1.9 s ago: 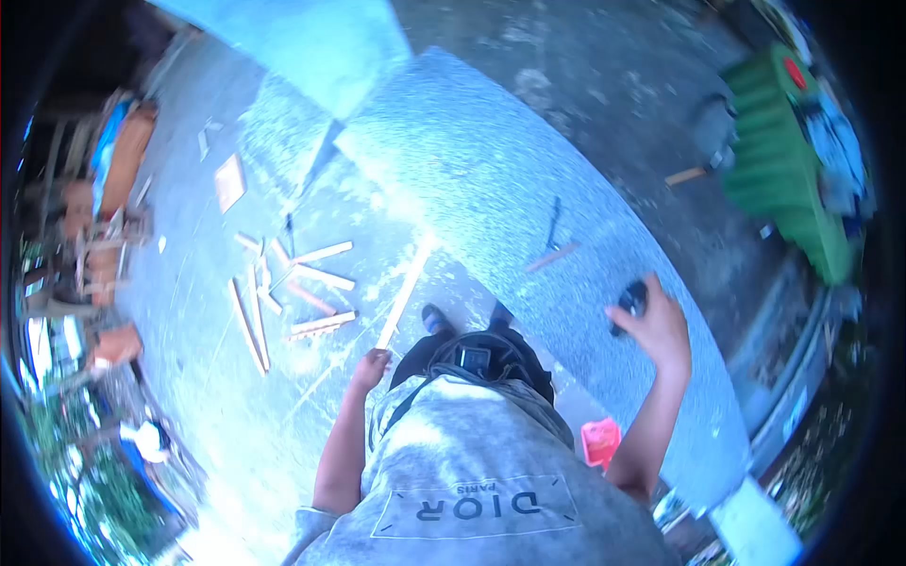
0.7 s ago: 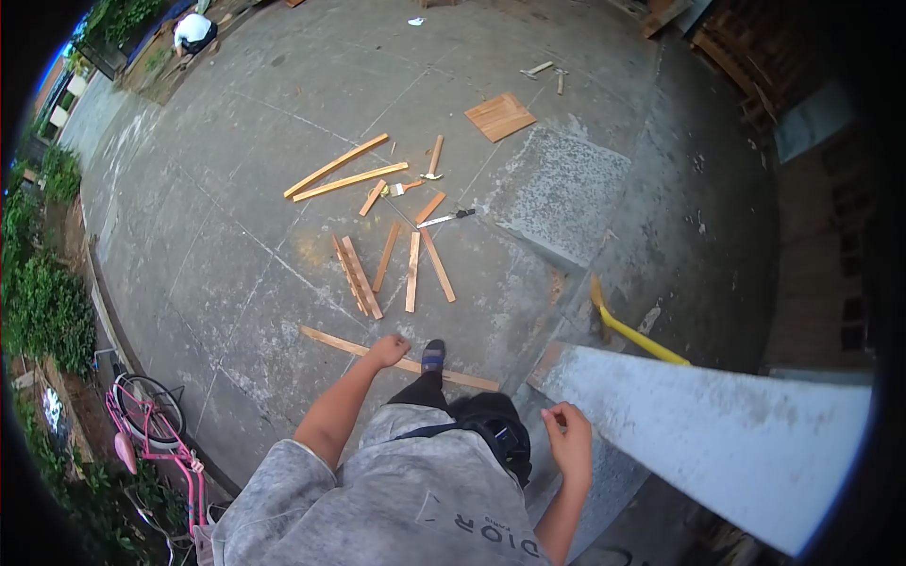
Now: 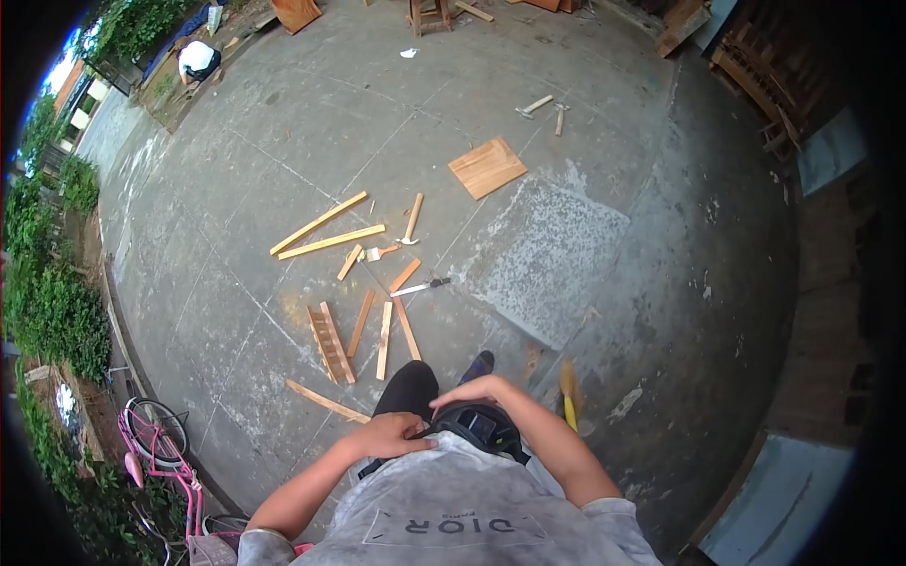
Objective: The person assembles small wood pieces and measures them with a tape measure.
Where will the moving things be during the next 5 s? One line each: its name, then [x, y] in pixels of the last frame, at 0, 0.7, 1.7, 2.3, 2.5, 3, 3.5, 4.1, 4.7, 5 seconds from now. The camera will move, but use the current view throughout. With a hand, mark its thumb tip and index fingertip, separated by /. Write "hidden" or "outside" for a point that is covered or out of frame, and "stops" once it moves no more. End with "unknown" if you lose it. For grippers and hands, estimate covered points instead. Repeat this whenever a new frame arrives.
left hand: [435, 446]/[415, 438] [519, 276]/[525, 273] [479, 128]/[454, 137] [450, 102]/[434, 100] [469, 111]/[456, 107] [477, 133]/[451, 126] [468, 147]/[449, 161] [486, 175]/[477, 187] [510, 251]/[514, 245] [495, 252]/[498, 255]
right hand: [434, 403]/[437, 413] [568, 308]/[564, 325] [513, 65]/[510, 70] [480, 75]/[471, 77] [490, 61]/[483, 65] [522, 71]/[508, 72] [508, 90]/[500, 96] [511, 105]/[499, 119] [531, 225]/[535, 232] [521, 246]/[525, 250]

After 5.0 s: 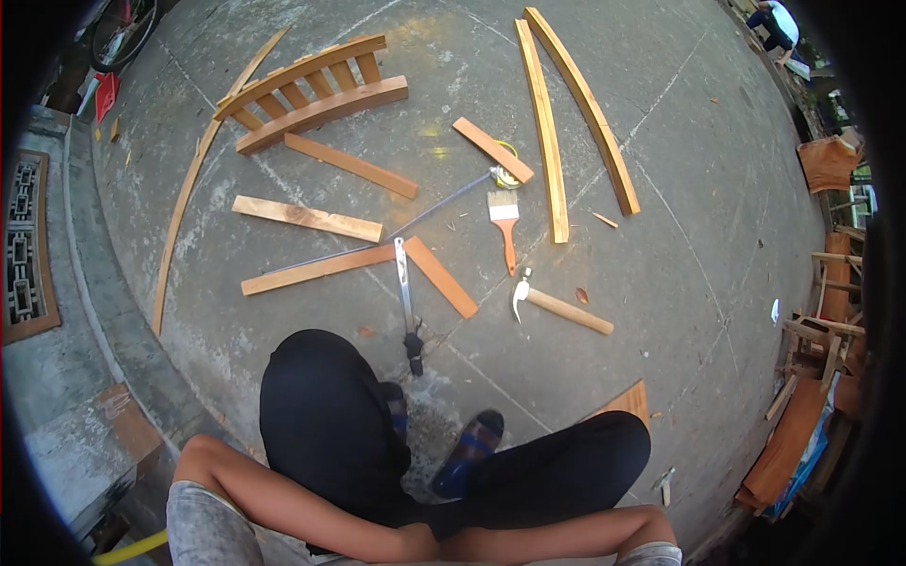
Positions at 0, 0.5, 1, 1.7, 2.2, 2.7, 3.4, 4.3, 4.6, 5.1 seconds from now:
short reddish wood slat: [442, 277] [442, 277] [442, 277] [442, 277] [442, 277] [442, 277] [438, 274] [496, 158] [485, 167] [466, 138]
short light brown wood slat: [493, 150] [493, 150] [493, 150] [493, 150] [493, 150] [493, 150] [493, 150] [493, 150] [480, 162] [439, 119]

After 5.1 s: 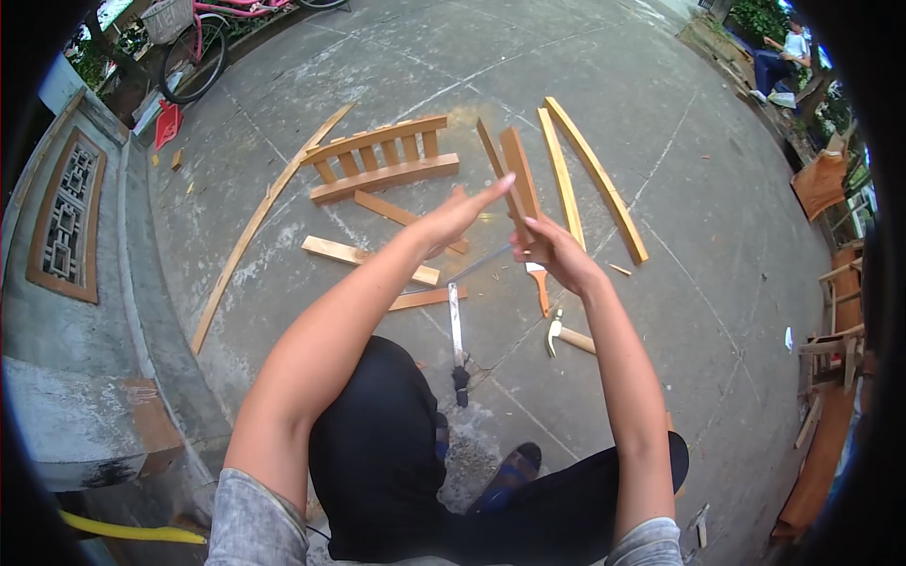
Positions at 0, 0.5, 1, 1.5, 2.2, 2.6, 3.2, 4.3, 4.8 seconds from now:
short reddish wood slat: [521, 181] [511, 265] [522, 284] [512, 310] [509, 315] [505, 300] [497, 296] [509, 272] [502, 274]
short light brown wood slat: [500, 173] [508, 257] [520, 267] [514, 293] [493, 305] [493, 292] [476, 288] [490, 262] [490, 261]
left hand: [509, 191]/[464, 192] [497, 240]/[458, 213] [431, 273]/[411, 260] [438, 275]/[419, 259] [472, 274]/[453, 257] [499, 295]/[484, 254] [532, 278]/[519, 230] [521, 227]/[496, 206] [521, 218]/[495, 201]
right hand: [528, 219]/[515, 223] [496, 267]/[498, 270] [499, 273]/[503, 272] [493, 297]/[501, 293] [497, 312]/[507, 302] [483, 298]/[492, 293] [473, 281]/[480, 272] [501, 272]/[498, 253] [493, 275]/[496, 250]

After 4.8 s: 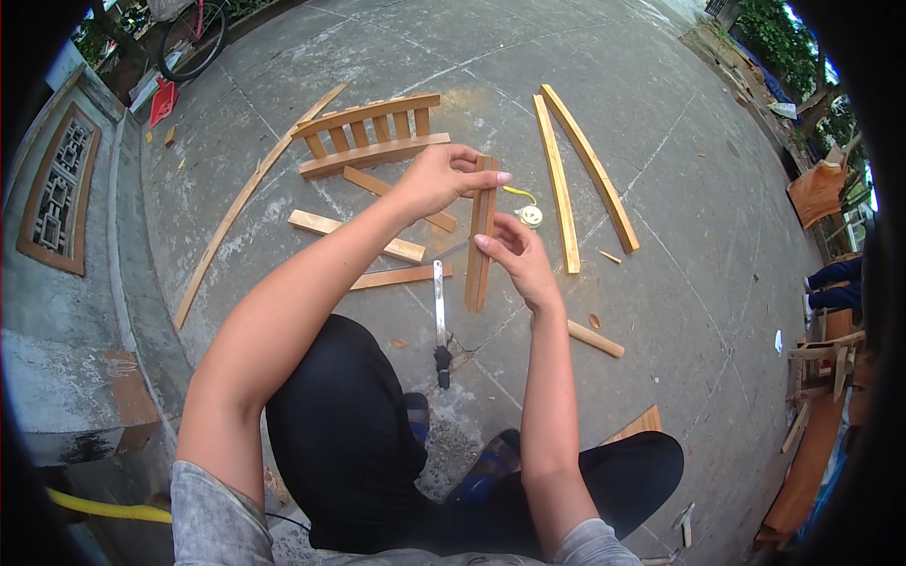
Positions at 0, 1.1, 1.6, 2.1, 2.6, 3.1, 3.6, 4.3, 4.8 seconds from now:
short reddish wood slat: [486, 235] [482, 230] [485, 224] [492, 202] [493, 204] [493, 202] [492, 204] [495, 211] [507, 197]
short light brown wood slat: [476, 233] [475, 230] [478, 223] [487, 202] [488, 205] [488, 203] [487, 205] [490, 211] [503, 196]
left hand: [507, 179]/[482, 167] [503, 172]/[480, 166] [491, 160]/[471, 157] [494, 149]/[478, 150] [492, 145]/[479, 148] [492, 144]/[480, 145] [490, 144]/[482, 139] [492, 146]/[491, 140] [510, 152]/[507, 140]
right hand: [476, 240]/[481, 218] [473, 233]/[478, 212] [475, 222]/[478, 210] [485, 216]/[489, 203] [503, 211]/[487, 205] [505, 208]/[487, 200] [503, 209]/[484, 201] [505, 209]/[482, 210] [518, 211]/[497, 206]

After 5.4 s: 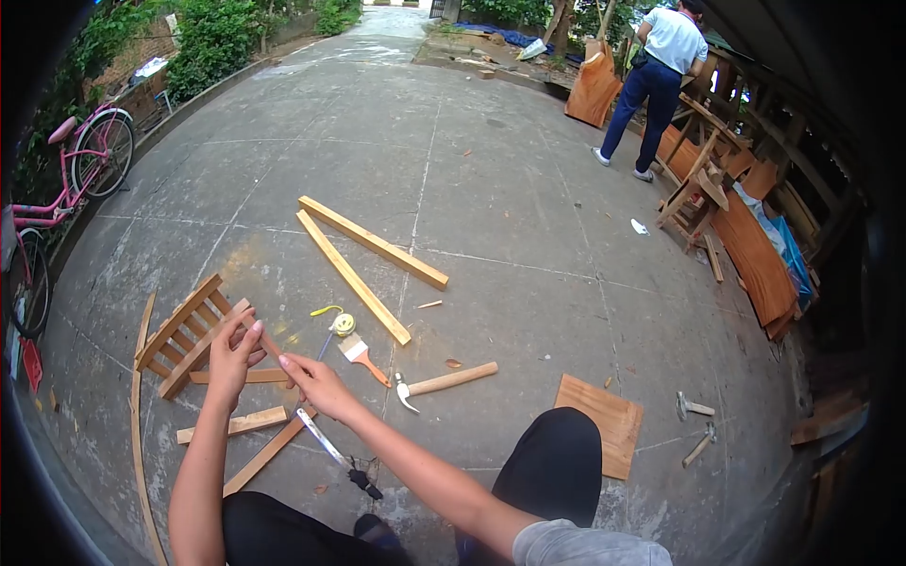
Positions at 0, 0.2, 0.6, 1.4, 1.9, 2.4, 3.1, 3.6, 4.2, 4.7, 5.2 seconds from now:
left hand: [257, 324]/[254, 311] [258, 325]/[255, 312] [262, 323]/[258, 310] [264, 326]/[258, 310] stops

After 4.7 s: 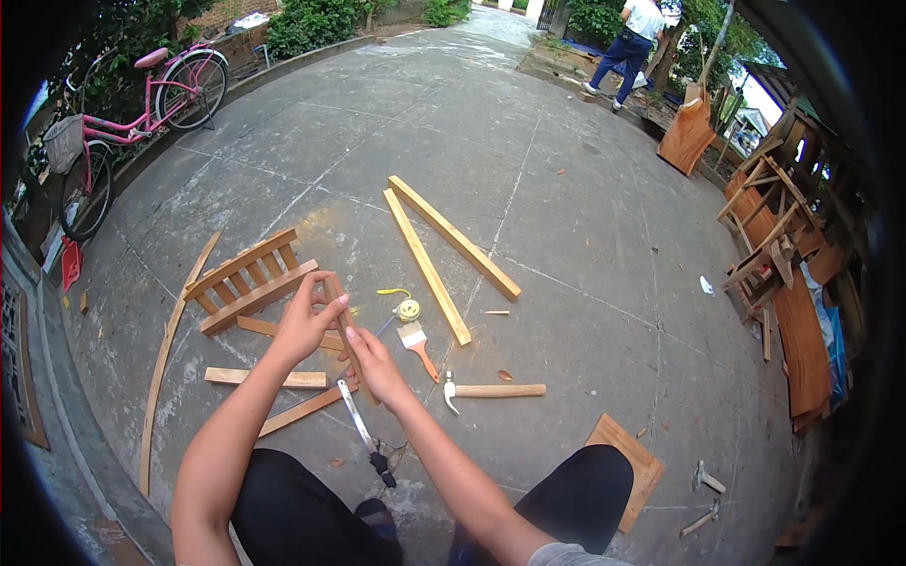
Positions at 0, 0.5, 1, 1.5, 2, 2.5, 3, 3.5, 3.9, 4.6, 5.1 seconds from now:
short light brown wood slat: [345, 333] [346, 335] [346, 335] [346, 344] [340, 334] [344, 330] [337, 325] [354, 316] [356, 316] [349, 320] [348, 317]
left hand: [345, 299]/[331, 277] [345, 300]/[329, 275] [346, 300]/[328, 275] [342, 301]/[324, 276] [331, 291]/[303, 264] [337, 288]/[314, 279] [363, 323]/[345, 298] [367, 334]/[352, 304] [370, 338]/[354, 306] stops
right hand: [350, 330]/[340, 333] [352, 329]/[340, 333] [351, 329]/[340, 333] [349, 332]/[339, 336] [346, 335]/[339, 342] [345, 335]/[340, 337] [370, 313]/[383, 294] [381, 315]/[388, 299] [385, 317]/[391, 300] [381, 318]/[384, 301] [378, 317]/[383, 299]

